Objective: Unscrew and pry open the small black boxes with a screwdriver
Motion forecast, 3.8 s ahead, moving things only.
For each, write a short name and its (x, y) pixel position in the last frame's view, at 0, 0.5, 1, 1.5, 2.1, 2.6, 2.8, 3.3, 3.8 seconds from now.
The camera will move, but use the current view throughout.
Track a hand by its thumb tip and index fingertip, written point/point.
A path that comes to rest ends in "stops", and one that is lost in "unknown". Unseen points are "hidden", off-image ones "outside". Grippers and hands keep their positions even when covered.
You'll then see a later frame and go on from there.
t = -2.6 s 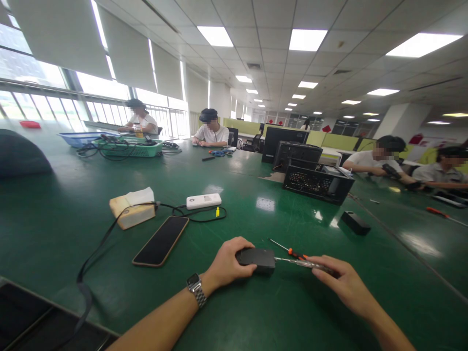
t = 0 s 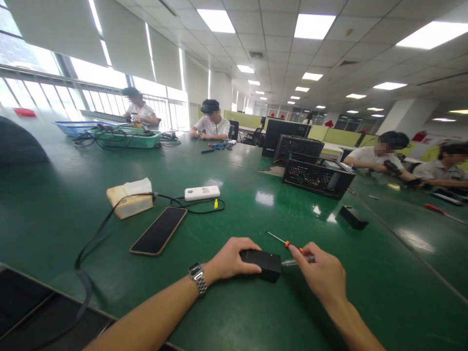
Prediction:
clear-handled screwdriver: (294, 262) (302, 263) (299, 271) (302, 274) (306, 276) (296, 272) (298, 273) (290, 271) (291, 272)
right hand: (293, 249)/(303, 261) (311, 251)/(315, 270) (301, 261)/(304, 281) (304, 268)/(316, 289) (310, 269)/(320, 290) (289, 272)/(295, 287) (292, 271)/(299, 287) (290, 264)/(295, 284) (291, 264)/(292, 282)

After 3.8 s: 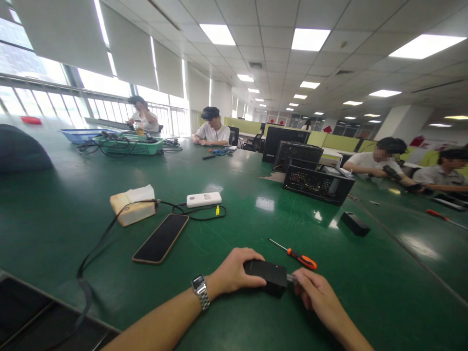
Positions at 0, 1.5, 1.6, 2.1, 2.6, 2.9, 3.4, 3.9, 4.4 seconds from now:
flat black box lid: (267, 271) (267, 267) (268, 268) (269, 269) (277, 234) (278, 236) (278, 236) (281, 234) (272, 226)
clear-handled screwdriver: (294, 280) (293, 282) (291, 282) (282, 272) (273, 263) (271, 261) (284, 279) stops
right hand: (294, 271)/(295, 290) (298, 277)/(296, 290) (296, 277)/(296, 292) (291, 278)/(288, 288) (288, 283)/(286, 296) (290, 282)/(292, 298) (297, 248)/(298, 245) (293, 238)/(287, 233) (281, 231)/(288, 237)

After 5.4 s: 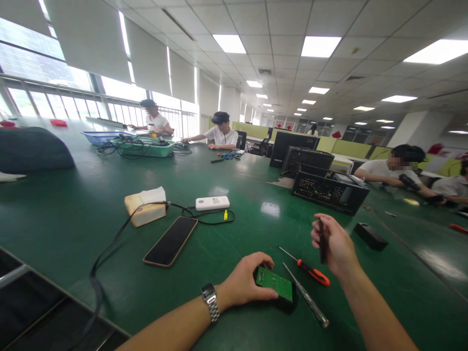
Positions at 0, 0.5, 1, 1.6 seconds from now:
small black box with green circuit board: (276, 288) (275, 288) (270, 282) (262, 280)
flat black box lid: (322, 241) (299, 254) (276, 268) hidden
left hand: (278, 301)/(273, 271) (278, 300)/(273, 270) (268, 311)/(269, 267) (259, 316)/(262, 272)
right hand: (316, 218)/(315, 217) (285, 242)/(282, 237) (267, 281)/(268, 265) (258, 293)/(261, 273)

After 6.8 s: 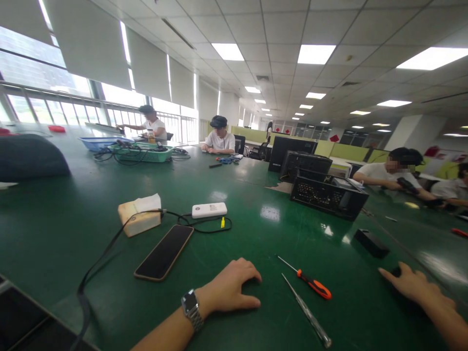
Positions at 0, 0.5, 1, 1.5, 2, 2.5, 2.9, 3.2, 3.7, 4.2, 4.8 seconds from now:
small black box: (371, 244) (360, 242) (354, 241) (275, 277) (264, 290) (263, 287) (263, 287) (263, 287) (262, 286) (263, 287) (266, 295)
clear-handled screwdriver: (307, 312) (307, 312) (307, 312) (307, 312) (302, 304) (305, 284) (308, 286) (297, 299) (300, 304) stops
orange and black screwdriver: (306, 279) (306, 279) (306, 279) (306, 279) (306, 279) (306, 279) (306, 279) (306, 279) (308, 284) (318, 290) (316, 295)
left hand: (262, 312)/(263, 285) (263, 319)/(264, 290) (266, 320)/(265, 292) (266, 298)/(266, 259) (266, 303)/(265, 278) (260, 294)/(263, 275) (262, 295)/(263, 275) (261, 295)/(263, 276) (259, 297)/(264, 273) (260, 295)/(262, 274) (266, 307)/(266, 281)

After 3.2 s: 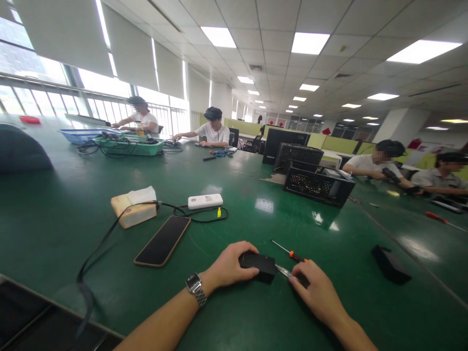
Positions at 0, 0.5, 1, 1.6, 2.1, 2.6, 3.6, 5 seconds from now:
small black box: (257, 266) (257, 266) (258, 266) (261, 273) stops
orange and black screwdriver: (294, 256) (298, 256) (306, 258) (305, 260) (278, 241) (290, 244) (284, 238) (275, 254)
left hand: (256, 273)/(258, 257) (254, 275)/(258, 255) (255, 273)/(256, 256) (260, 282)/(260, 262) (265, 291)/(263, 268) (265, 290)/(262, 266) stops
right hand: (291, 277)/(294, 281) (307, 264)/(305, 261) (327, 253)/(318, 254) (322, 254)/(316, 257) (286, 234)/(283, 225) (290, 227)/(312, 241) (295, 224)/(289, 215) (289, 237)/(283, 234)

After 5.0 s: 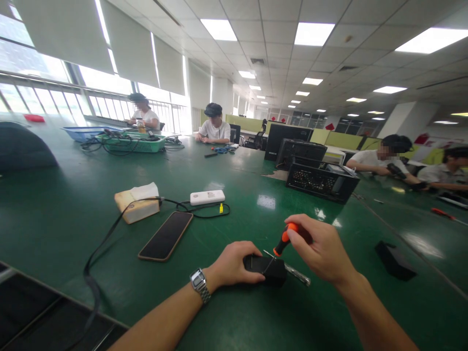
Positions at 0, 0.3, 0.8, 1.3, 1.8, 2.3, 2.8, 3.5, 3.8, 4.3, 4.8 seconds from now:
small black box: (265, 269) (265, 270) (265, 270) (266, 269) (264, 267) (259, 262) (261, 265) (265, 268) (266, 270) (269, 274) (272, 277)
clear-handled screwdriver: (294, 273) (294, 273) (294, 273) (294, 273) (295, 272) (310, 272) (310, 271) (306, 273) (305, 274) (312, 275) (318, 277)
orange and black screwdriver: (280, 248) (280, 249) hidden (306, 250) stops
left hand: (265, 282)/(262, 261) (264, 282)/(262, 261) (264, 280)/(261, 261) (262, 277)/(261, 259) (262, 274)/(265, 257) (256, 268)/(261, 253) (258, 271)/(262, 255) (264, 275)/(266, 258) (266, 277)/(267, 260) (268, 281)/(270, 262) (270, 285)/(273, 266)
right hand: (293, 232)/(286, 229) (293, 233)/(286, 229) (283, 247)/(301, 254) (308, 255)/(309, 256) (300, 280)/(299, 276) (324, 277)/(318, 277) (323, 274)/(316, 273) (315, 266)/(315, 280) (313, 265)/(314, 282) (321, 265)/(326, 283) (327, 265)/(334, 283)

